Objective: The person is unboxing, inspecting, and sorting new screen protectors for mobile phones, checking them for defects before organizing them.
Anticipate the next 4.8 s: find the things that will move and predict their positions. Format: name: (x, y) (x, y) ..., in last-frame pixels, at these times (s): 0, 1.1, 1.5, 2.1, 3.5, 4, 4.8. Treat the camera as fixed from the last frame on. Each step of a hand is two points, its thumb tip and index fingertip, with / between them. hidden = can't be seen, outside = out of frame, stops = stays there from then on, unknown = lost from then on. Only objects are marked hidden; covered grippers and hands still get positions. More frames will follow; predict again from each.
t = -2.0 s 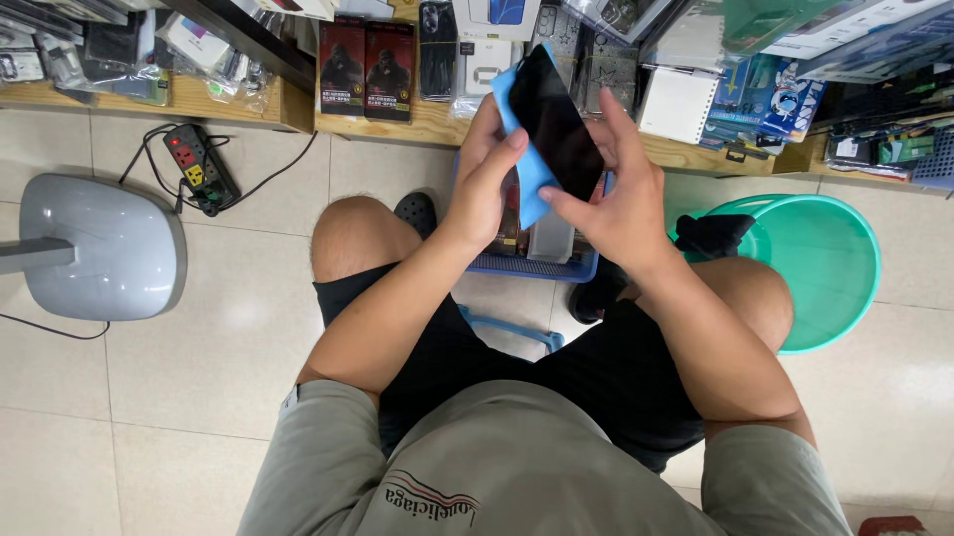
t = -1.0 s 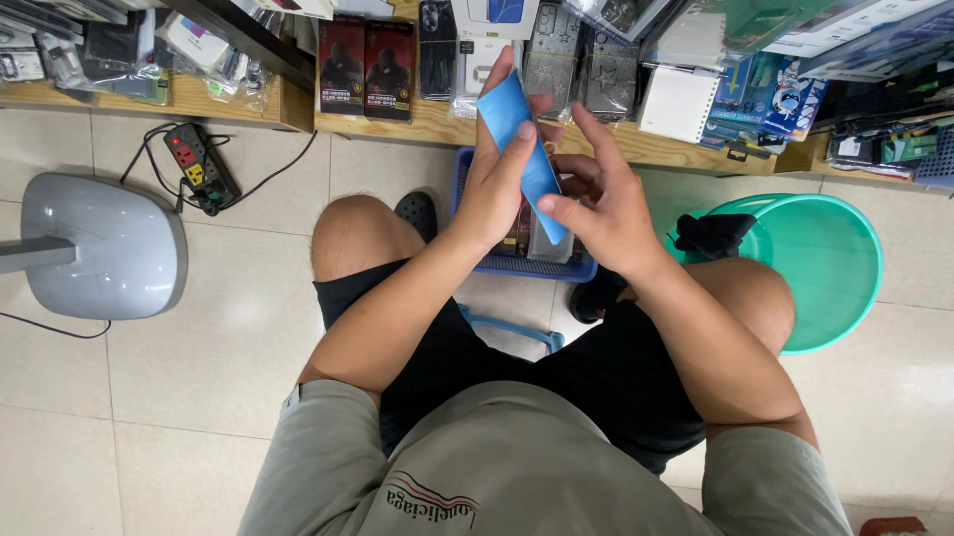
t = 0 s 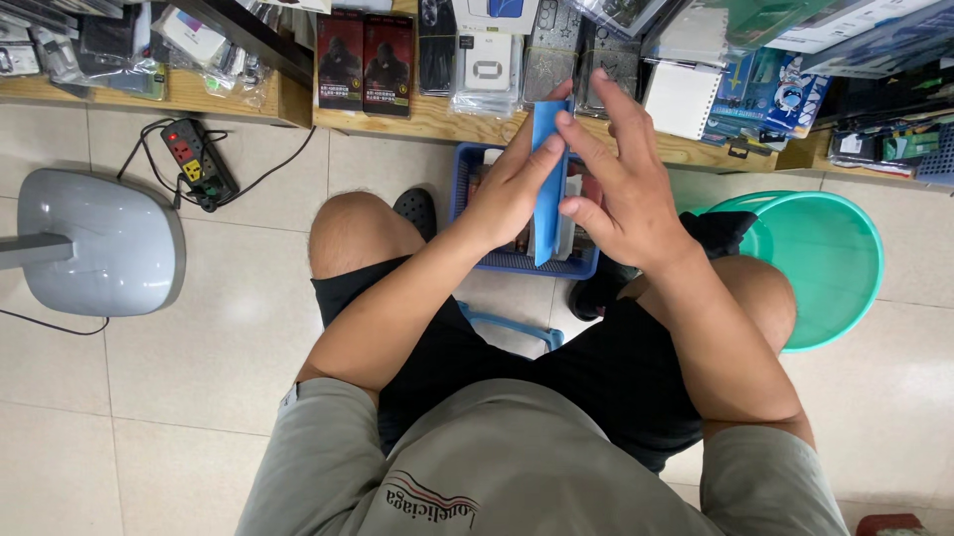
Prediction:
black glass screen protector: (566, 179) (517, 132) (557, 126) (573, 159) (560, 144) (584, 190) (587, 150)
blue paper sleeve: (547, 183) (501, 162) (521, 145) (473, 183) (497, 179) (543, 205) (556, 218)
left hand: (557, 135)/(570, 86) (471, 118)/(481, 43) (516, 126)/(513, 48) (529, 135)/(535, 84) (567, 208)/(533, 84) (601, 229)/(590, 138) (604, 227)/(602, 156)
right hand: (567, 208)/(559, 118) (546, 236)/(583, 130) (556, 197)/(620, 88) (599, 211)/(626, 93) (609, 170)/(615, 87) (609, 200)/(611, 86) (582, 216)/(606, 86)

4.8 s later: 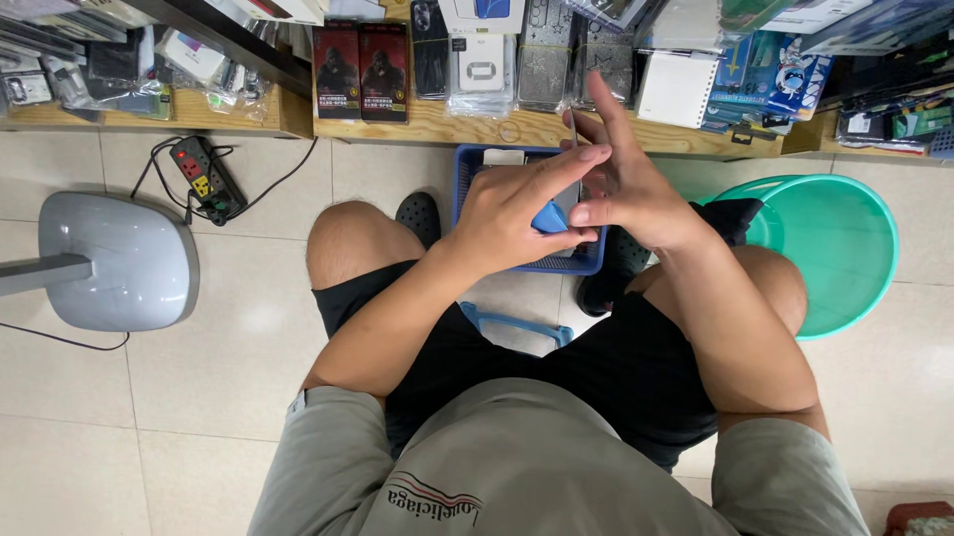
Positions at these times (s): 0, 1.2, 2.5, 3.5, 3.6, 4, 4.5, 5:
black glass screen protector: (575, 149) (540, 138) (673, 100) (644, 119) (643, 124) (604, 147) hidden hidden
blue paper sleeve: (549, 217) (470, 179) hidden hidden hidden hidden hidden hidden
left hand: (599, 224)/(589, 154) (504, 161)/(487, 68) (552, 159)/(562, 146) (591, 202)/(587, 133) (592, 206)/(589, 136) (584, 192)/(572, 133) (564, 162)/(550, 119) (498, 99)/(496, 96)
right hand: (574, 215)/(592, 83) (580, 199)/(632, 63) (675, 122)/(688, 73) (758, 112)/(736, 35) (758, 105)/(720, 43) (712, 101)/(659, 81) (619, 141)/(568, 143) (541, 174)/(542, 182)

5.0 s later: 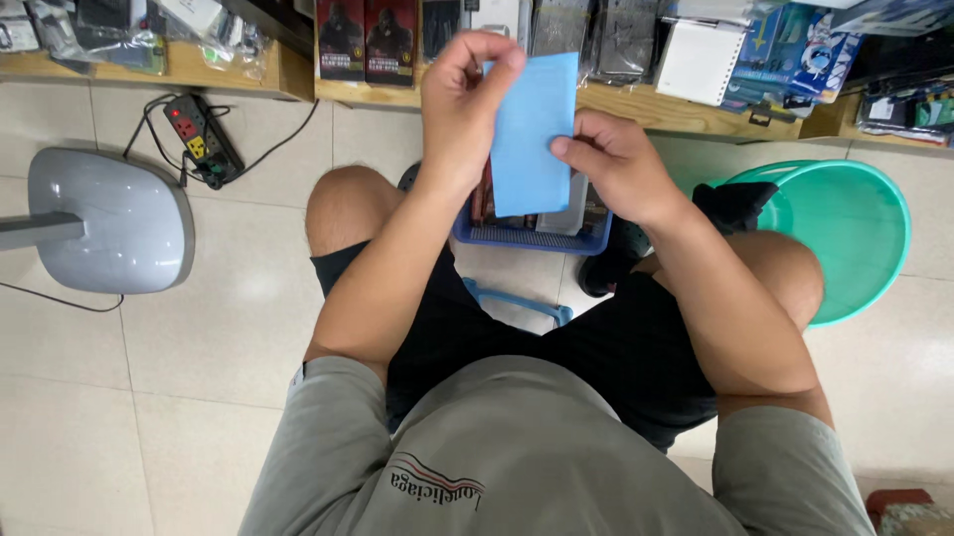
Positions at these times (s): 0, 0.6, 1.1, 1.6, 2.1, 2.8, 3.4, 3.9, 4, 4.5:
white paper sleeve: (566, 208) (566, 208) (566, 208) (550, 204) (530, 206) hidden hidden hidden hidden hidden
black glass screen protector with winged logo: hidden hidden hidden hidden hidden hidden hidden (549, 16) (550, 16) (602, 98)
left hand: (519, 55)/(517, 52) (414, 63)/(431, 48) (356, 22)/(375, 84) (342, 42)/(369, 34) (438, 51)/(445, 47) (530, 89)/(541, 74) (494, 75)/(605, 106) (504, 80)/(614, 118) (492, 80)/(619, 130) (525, 125)/(630, 192)
right hand: (557, 142)/(556, 151) (515, 169)/(526, 169) (563, 188)/(557, 199) (549, 196)/(596, 185) (551, 180)/(564, 178) (547, 173)/(539, 197) (536, 201)/(534, 194) (550, 204)/(551, 187) (545, 205)/(546, 190) (664, 154)/(648, 115)

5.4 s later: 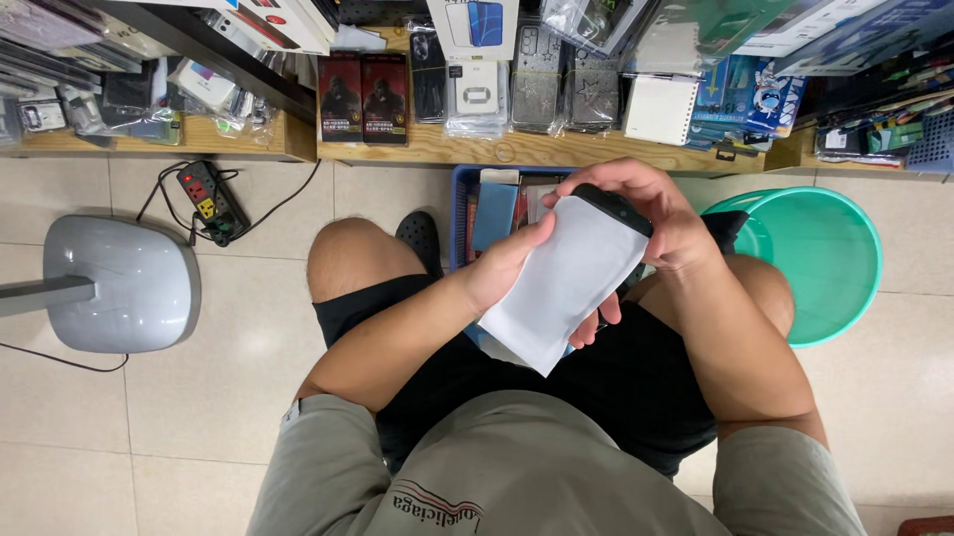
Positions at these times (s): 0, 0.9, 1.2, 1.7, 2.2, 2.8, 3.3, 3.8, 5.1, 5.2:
white paper sleeve: (563, 280) (576, 290) (569, 267) (548, 283) (530, 216) (524, 216) (520, 212) (494, 189) (525, 221) (527, 220)
black glass screen protector with winged logo: (610, 210) (700, 154) (655, 178) (559, 242) (538, 203) (541, 207) (535, 200) (506, 179) (560, 216) (555, 213)
left hand: (552, 208)/(621, 282) (571, 237)/(631, 291) (558, 200)/(620, 253) (525, 181)/(607, 227) (500, 158)/(576, 197) (515, 169)/(564, 156) (499, 167)/(554, 156) (474, 157)/(517, 133) (535, 191)/(567, 165) (524, 184)/(563, 162)
right hand: (664, 258)/(598, 173) (813, 117)/(766, 52) (753, 127)/(699, 76) (628, 178)/(571, 143) (615, 177)/(583, 110) (573, 207)/(575, 124) (552, 233)/(550, 150) (524, 258)/(517, 175) (550, 249)/(549, 161) (542, 258)/(535, 173)

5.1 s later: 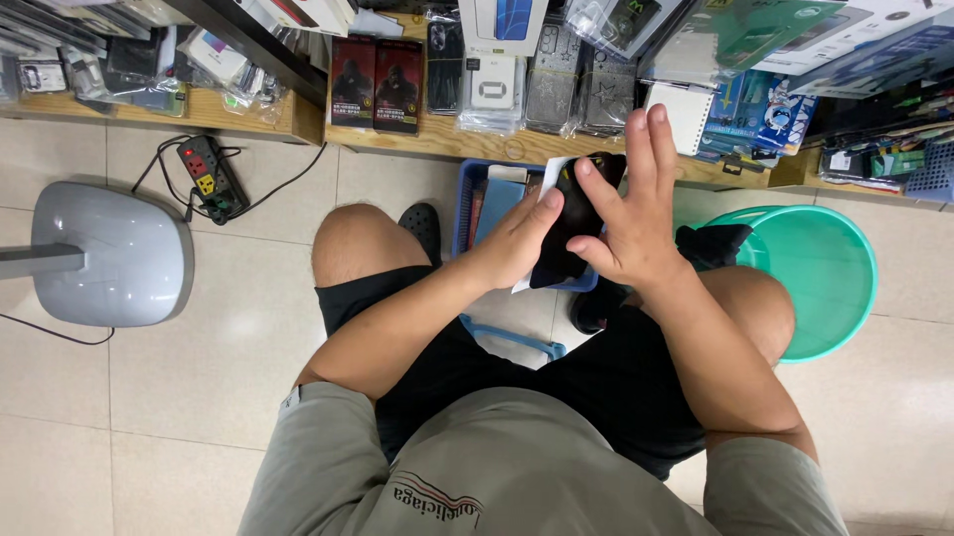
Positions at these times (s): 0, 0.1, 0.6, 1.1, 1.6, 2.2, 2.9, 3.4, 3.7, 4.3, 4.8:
white paper sleeve: (541, 220) (544, 219) (512, 178) (471, 162) (490, 186) (513, 196) (529, 181) (525, 189) (509, 224) (497, 255) (520, 210)
black glass screen protector with winged logo: (577, 217) (572, 215) (523, 164) (481, 141) (502, 179) (536, 171) (558, 175) (564, 180) (557, 160) (560, 190) (542, 191)
left hand: (555, 191)/(587, 167) (544, 184)/(583, 164) (482, 137)/(550, 126) (443, 176)/(489, 114) (504, 237)/(434, 140) (568, 223)/(506, 131) (577, 193)/(538, 127) (584, 196)/(538, 133) (574, 195)/(527, 160) (578, 263)/(515, 202) (501, 171)/(577, 159)
right hand: (567, 250)/(573, 162) (558, 259)/(559, 173) (534, 289)/(515, 210) (574, 232)/(581, 145) (549, 238)/(556, 147) (601, 264)/(553, 175) (663, 237)/(565, 165) (619, 305)/(590, 198) (577, 301)/(558, 206) (622, 250)/(591, 167) (607, 306)/(591, 197)

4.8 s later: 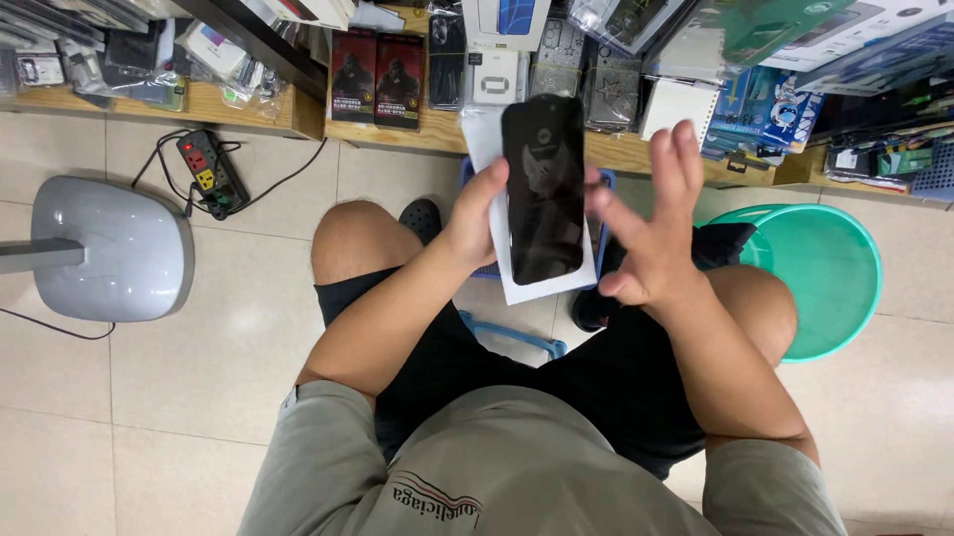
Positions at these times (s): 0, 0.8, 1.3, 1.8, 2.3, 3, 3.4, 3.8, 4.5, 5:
white paper sleeve: (522, 208) (547, 252) (517, 201) (504, 185) (512, 190) (519, 209) (536, 222) (544, 225) (582, 192) (538, 186)
black glass screen protector with winged logo: (544, 189) (570, 250) (534, 170) (524, 163) (519, 161) (552, 188) (564, 207) (574, 214) (602, 186) (639, 200)
left hand: (502, 168)/(580, 156) (555, 216)/(604, 241) (494, 130)/(570, 149) (486, 125)/(555, 137) (481, 127)/(541, 125) (521, 145)/(586, 148) (531, 175)/(589, 178) (554, 181)/(596, 182) (600, 203)/(603, 164) (553, 156)/(557, 137)
right hand: (609, 306)/(594, 195) (611, 270)/(603, 172) (567, 267)/(562, 182) (508, 292)/(493, 224) (537, 280)/(530, 196) (529, 291)/(511, 216) (570, 260)/(570, 168) (578, 267)/(580, 176) (591, 194)/(615, 124) (741, 147)/(673, 99)

